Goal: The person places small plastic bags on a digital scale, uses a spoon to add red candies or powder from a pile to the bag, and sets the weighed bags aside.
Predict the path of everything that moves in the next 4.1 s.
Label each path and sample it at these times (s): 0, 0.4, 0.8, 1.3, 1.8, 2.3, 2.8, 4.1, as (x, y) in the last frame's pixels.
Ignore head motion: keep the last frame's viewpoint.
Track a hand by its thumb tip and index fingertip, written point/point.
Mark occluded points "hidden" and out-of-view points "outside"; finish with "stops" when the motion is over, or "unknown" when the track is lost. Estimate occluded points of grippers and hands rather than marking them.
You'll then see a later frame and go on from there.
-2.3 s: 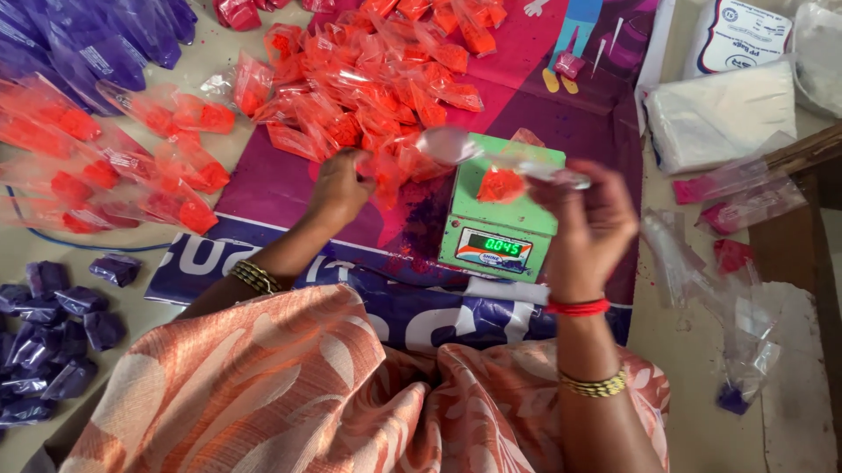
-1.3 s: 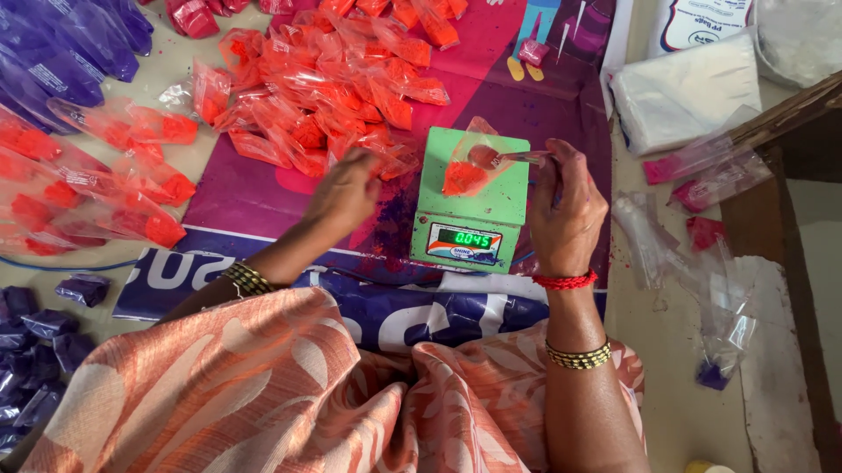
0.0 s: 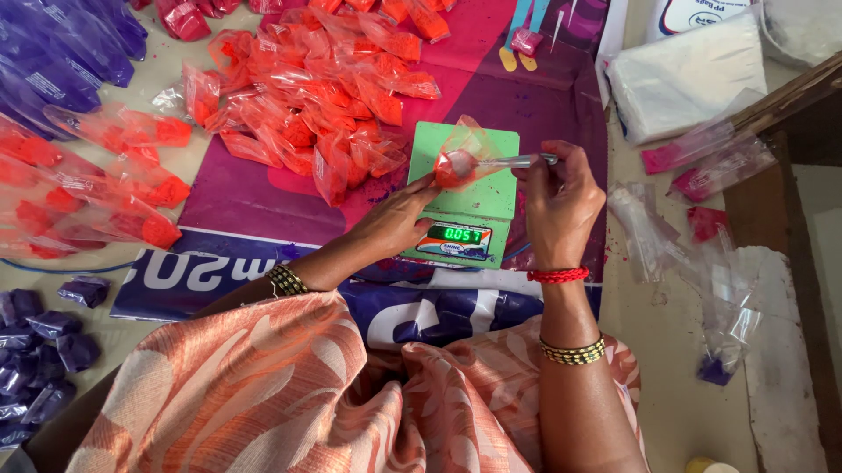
large steel spoon: (492, 163) (506, 158) (548, 143) (503, 137) (430, 171) (405, 173) (399, 184) (575, 124)
small bag of red powder: (331, 171) (331, 171) (331, 171) (329, 172) (341, 173) (347, 184) (364, 199) (332, 171)
left hand: (426, 222)/(439, 185) (427, 224)/(440, 186) (394, 195)/(400, 171) (318, 169)/(317, 150) (345, 168)/(344, 168) (341, 183)/(340, 170) (367, 201)/(361, 176) (457, 146)/(462, 113)
right hand: (536, 158)/(544, 148) (561, 155)/(565, 148) (616, 150)/(618, 147) (575, 149)/(578, 147) (490, 169)/(492, 165) (455, 167)/(456, 162) (439, 176)/(444, 169) (631, 162)/(637, 159)

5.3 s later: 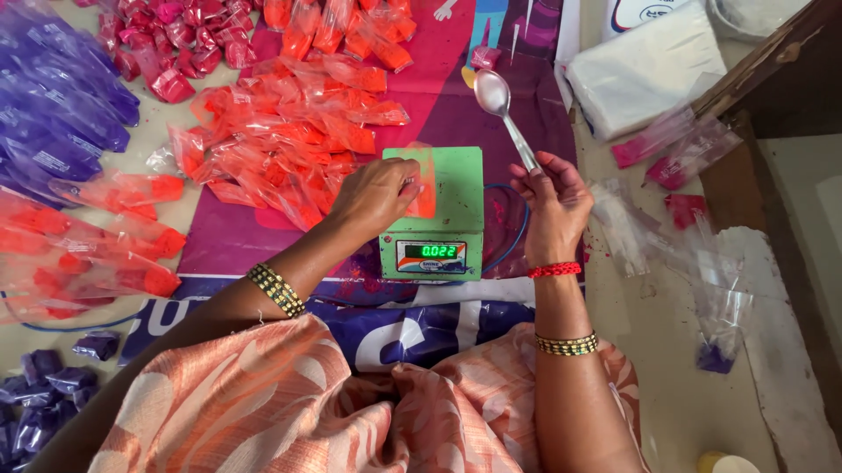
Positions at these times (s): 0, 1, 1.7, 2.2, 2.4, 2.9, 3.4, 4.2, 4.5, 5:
large steel spoon: (510, 127) (343, 223) (314, 236) (340, 222) (348, 213) (332, 173) (314, 185) (352, 160) (364, 152) (374, 157)
small bag of red powder: (418, 187) (306, 248) (323, 246) (321, 247) (320, 246) (315, 242) (295, 230) (95, 253) (132, 240) (132, 240)
small bag of red powder: hidden hidden hidden hidden hidden hidden hidden hidden (269, 178) (261, 203)
left hand: (418, 186)/(407, 183) (295, 263)/(296, 259) (306, 269)/(298, 247) (319, 273)/(303, 246) (313, 274)/(293, 244) (301, 270)/(283, 236) (295, 255)/(306, 223) (170, 220)/(151, 201) (308, 200)/(305, 172) (243, 197)/(239, 191)
right hand: (537, 167)/(537, 156) (388, 220)/(381, 210) (325, 239)/(317, 226) (372, 211)/(368, 205) (388, 201)/(384, 197) (365, 183)/(360, 171) (349, 203)/(344, 198) (390, 173)/(388, 165) (405, 166)/(402, 156) (416, 170)/(413, 161)

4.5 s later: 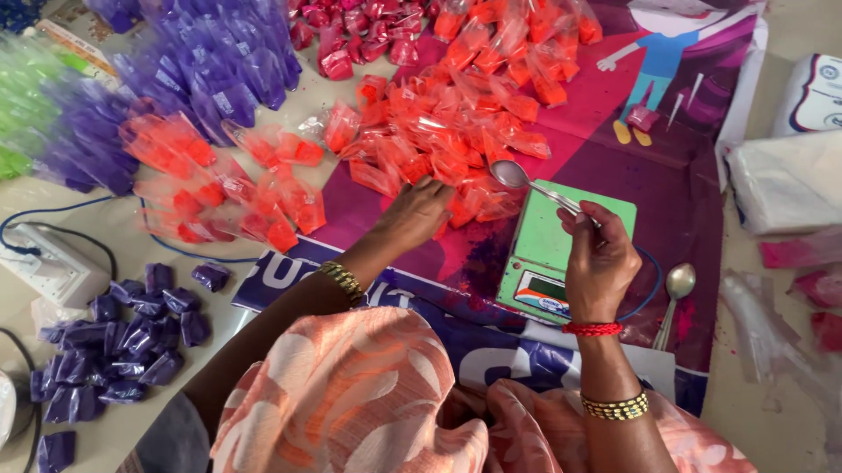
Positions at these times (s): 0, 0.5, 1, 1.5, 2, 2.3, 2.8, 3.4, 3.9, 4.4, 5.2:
large steel spoon: (542, 191) (549, 198) (616, 192) (680, 204) (672, 208) (666, 210) (657, 211) (651, 214) (645, 217) (649, 216) (651, 210)
small bag of red powder: (464, 202) (464, 202) (464, 202) (464, 202) (464, 202) (464, 202) (436, 204) (401, 185) (413, 233) (412, 234) (406, 236)
small bag of red powder: (424, 184) (412, 205) (408, 252) (463, 236) (547, 224) (548, 208) stops
left hand: (448, 213)/(454, 187) (397, 195)/(395, 188) (418, 246)/(413, 238) (456, 217)/(452, 217) (555, 219)/(549, 212) (516, 159)/(516, 150) (428, 213)/(424, 193) (388, 179)/(383, 176) (404, 246)/(405, 227) (412, 221)/(406, 216) (398, 228)/(397, 225)
right hand: (582, 216)/(581, 206) (590, 223)/(589, 213) (659, 227)/(660, 215) (731, 241)/(730, 231) (722, 242)/(721, 232) (716, 243)/(714, 233) (708, 242)/(707, 232) (699, 241)/(698, 234) (696, 241)/(695, 233) (696, 240)/(696, 233) (706, 237)/(706, 231)

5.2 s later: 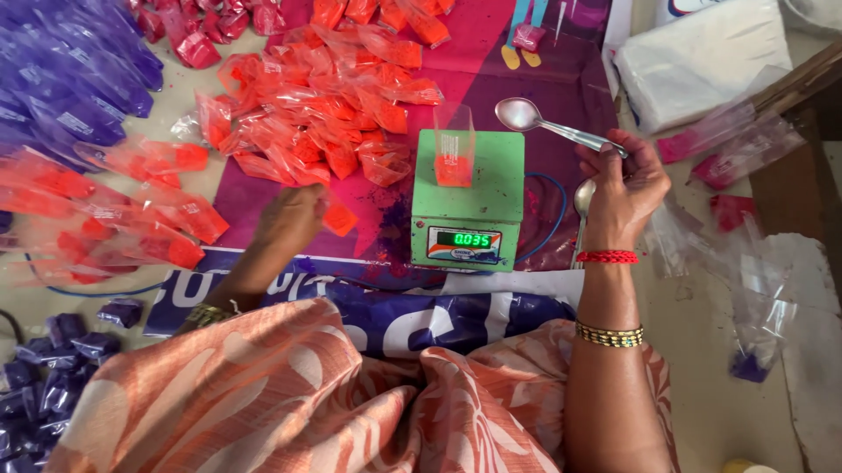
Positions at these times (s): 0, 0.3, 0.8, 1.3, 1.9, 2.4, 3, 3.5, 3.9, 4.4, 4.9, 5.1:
large steel spoon: (555, 127) (558, 125) (566, 118) (570, 87) (355, 202) (362, 222) (358, 224) (366, 226) (378, 208) (473, 123) (505, 122) (498, 125)
small bag of red powder: (334, 215) (347, 216) (352, 218) (350, 213) (354, 218) (361, 229) (357, 233) (364, 234) (362, 232) (346, 239) stops
left hand: (323, 209)/(321, 206) (339, 210)/(331, 200) (349, 214)/(345, 202) (315, 201)/(311, 179) (340, 213)/(328, 198) (341, 218)/(347, 202) (325, 211)/(336, 215) (334, 221)/(357, 226) (320, 217)/(340, 222) (305, 225)/(326, 232) stops
right hand: (610, 141)/(609, 135) (613, 139)/(613, 132) (625, 133)/(626, 126) (638, 124)/(642, 113) (386, 216)/(378, 203) (383, 228)/(377, 213) (375, 236)/(368, 219) (380, 225)/(378, 216) (423, 197)/(417, 194) (546, 138)/(542, 131) (570, 134)/(567, 125) (555, 141)/(555, 129)

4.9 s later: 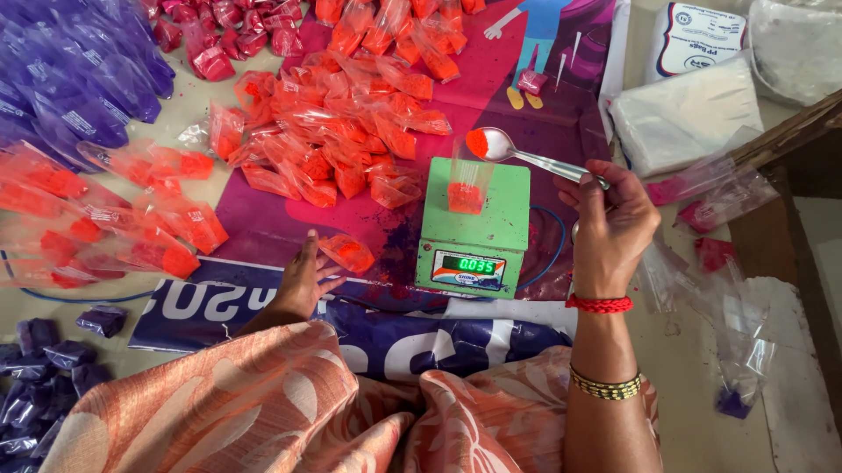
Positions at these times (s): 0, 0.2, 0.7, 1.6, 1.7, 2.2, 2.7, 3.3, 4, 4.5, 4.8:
large steel spoon: (529, 156) (524, 159) (506, 164) (579, 144) (579, 145) (577, 148) (577, 152) (342, 228) (340, 233) (362, 221) (401, 177)
small bag of red powder: (346, 252) (346, 252) (346, 252) (346, 252) (346, 252) (346, 252) (346, 252) (330, 243) (338, 243) (341, 242) (336, 248)
left hand: (310, 233)/(323, 241) (310, 233)/(324, 241) (310, 232)/(325, 240) (310, 197)/(307, 201) (330, 165)/(326, 166) (409, 173)/(406, 158) (393, 183)/(392, 166) (284, 218)/(301, 226) (302, 222)/(322, 231) (297, 219)/(314, 230) (292, 225)/(307, 235)
right hand: (588, 174)/(586, 166) (576, 179)/(577, 168) (543, 194)/(536, 176) (647, 176)/(649, 168) (645, 176)/(647, 168) (638, 178)/(640, 172) (639, 180)/(641, 174) (371, 245)/(362, 227) (355, 245)/(352, 232) (400, 217)/(399, 210) (464, 184)/(459, 176)

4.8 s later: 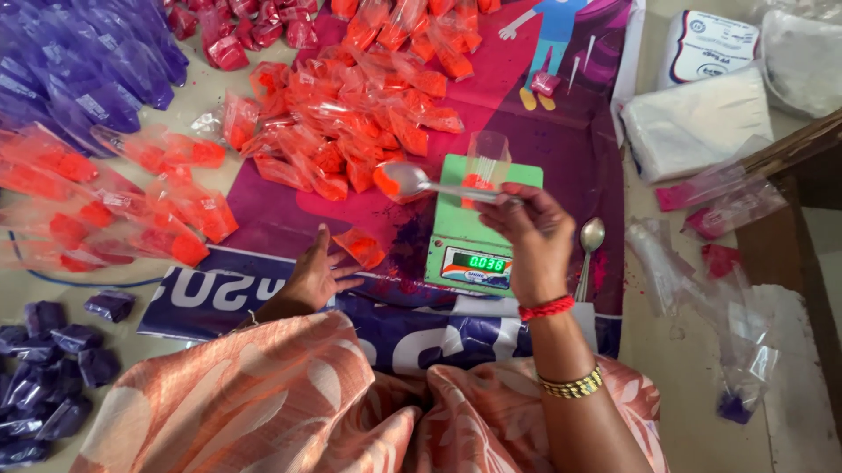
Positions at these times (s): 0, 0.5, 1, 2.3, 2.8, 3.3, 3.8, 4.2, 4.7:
large steel spoon: (445, 188) (552, 155) (527, 163) (599, 165) (586, 170) (601, 160) (592, 167) (585, 167) (585, 168)
left hand: (321, 227)/(332, 238) (320, 225)/(335, 237) (319, 223)/(327, 234) (484, 173)/(484, 139) (490, 189)/(484, 165) (428, 170)/(423, 152) (450, 168)/(450, 141) (470, 188)/(484, 143) (478, 188)/(490, 153)
right hand: (507, 197)/(502, 189) (611, 181)/(614, 174) (569, 199)/(565, 183) (654, 204)/(656, 199) (642, 203)/(643, 199) (653, 200)/(655, 195) (641, 200)/(644, 195) stops

